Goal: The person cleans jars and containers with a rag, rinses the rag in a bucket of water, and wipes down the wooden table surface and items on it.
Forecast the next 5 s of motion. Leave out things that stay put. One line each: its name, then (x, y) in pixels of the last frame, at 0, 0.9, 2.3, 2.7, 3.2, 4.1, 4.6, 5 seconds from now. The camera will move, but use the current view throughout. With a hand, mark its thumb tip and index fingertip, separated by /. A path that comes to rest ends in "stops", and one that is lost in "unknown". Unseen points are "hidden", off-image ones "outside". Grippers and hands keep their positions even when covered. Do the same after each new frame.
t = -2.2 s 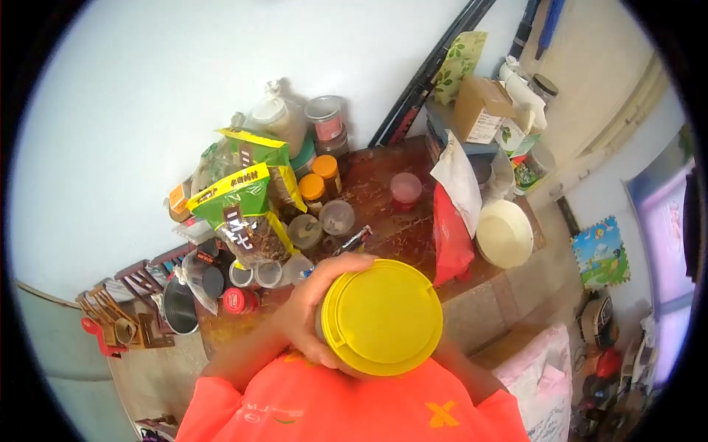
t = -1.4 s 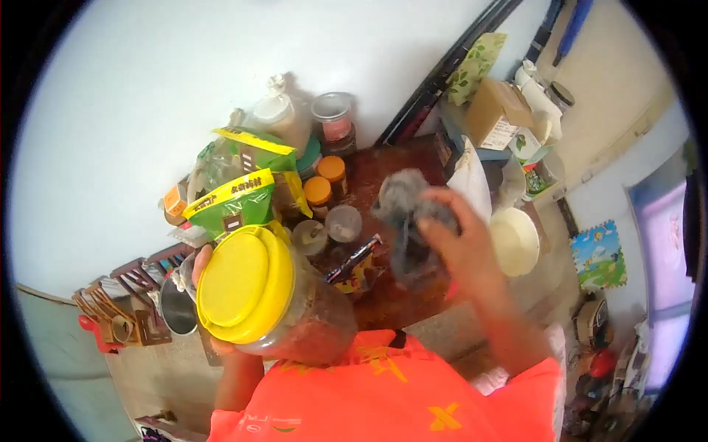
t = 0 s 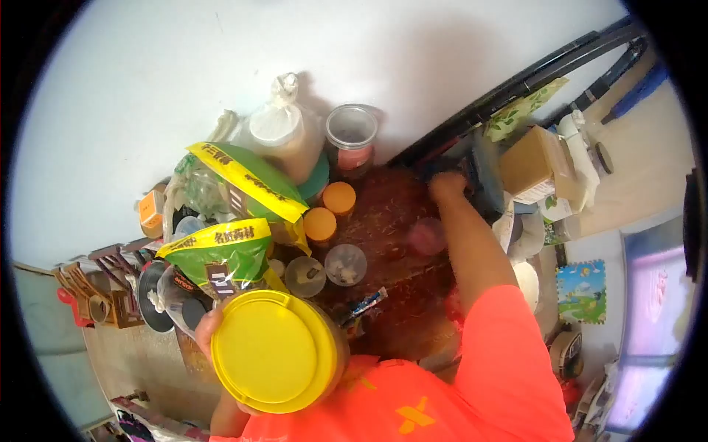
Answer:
large jar with yellow lid: (279, 351) (293, 335) (293, 342) (331, 281) (429, 152) (404, 163) (400, 157) (405, 164)
gray rag: (440, 169) (398, 188) (378, 210) (369, 231) (360, 229) hidden hidden hidden
left hand: (201, 311)/(241, 294) (225, 278)/(276, 270) (221, 290)/(270, 263) (339, 377)/(255, 230) (457, 180)/(431, 131) (419, 189)/(407, 151) (402, 182)/(413, 164) (423, 196)/(431, 174)
right hand: (434, 184)/(437, 183) (404, 193)/(401, 186) (386, 210)/(385, 198) (378, 228)/(379, 220) (372, 221)/(376, 210) (370, 227)/(373, 224) (375, 233)/(378, 221) (377, 236)/(382, 223)

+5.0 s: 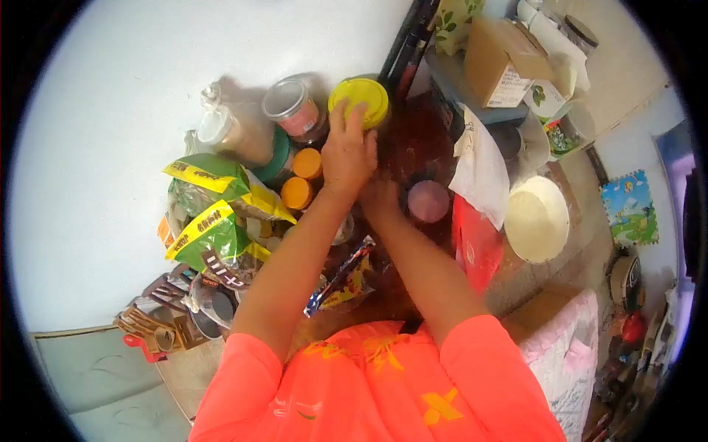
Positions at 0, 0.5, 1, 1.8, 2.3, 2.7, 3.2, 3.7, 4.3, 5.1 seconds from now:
gray rag: hidden (355, 191) (376, 182) (409, 167) (400, 260) (410, 256) (419, 276) (432, 282) (451, 290) (451, 290)
small jar with pink lid: (428, 202) (435, 198) (411, 153) (374, 164) (368, 172) (370, 176) (364, 179) stops
red bag: (477, 243) (477, 243) (477, 243) (477, 243) (477, 243) (477, 243) (473, 235) (436, 261) (408, 254) (404, 301)
white pouch: (480, 168) (480, 168) (480, 168) (480, 168) (480, 168) (480, 168) (480, 168) (480, 168) (480, 168) (425, 254)
left hand: (371, 133)/(367, 108) (424, 221)/(432, 182) (420, 177)/(402, 135) (379, 183)/(364, 152) (371, 192)/(360, 156) (375, 202)/(361, 160) (462, 274)/(462, 221) (401, 241)/(408, 211) (364, 237)/(365, 209) (405, 265)/(395, 239)
right hand: (366, 189)/(369, 175) (367, 192)/(370, 174) (373, 192)/(373, 173) (421, 187)/(424, 170) (418, 276)/(418, 266) (426, 263)/(428, 251) (424, 280)/(423, 261) (418, 288)/(419, 267) (484, 253)/(490, 245) (421, 243)/(410, 225)

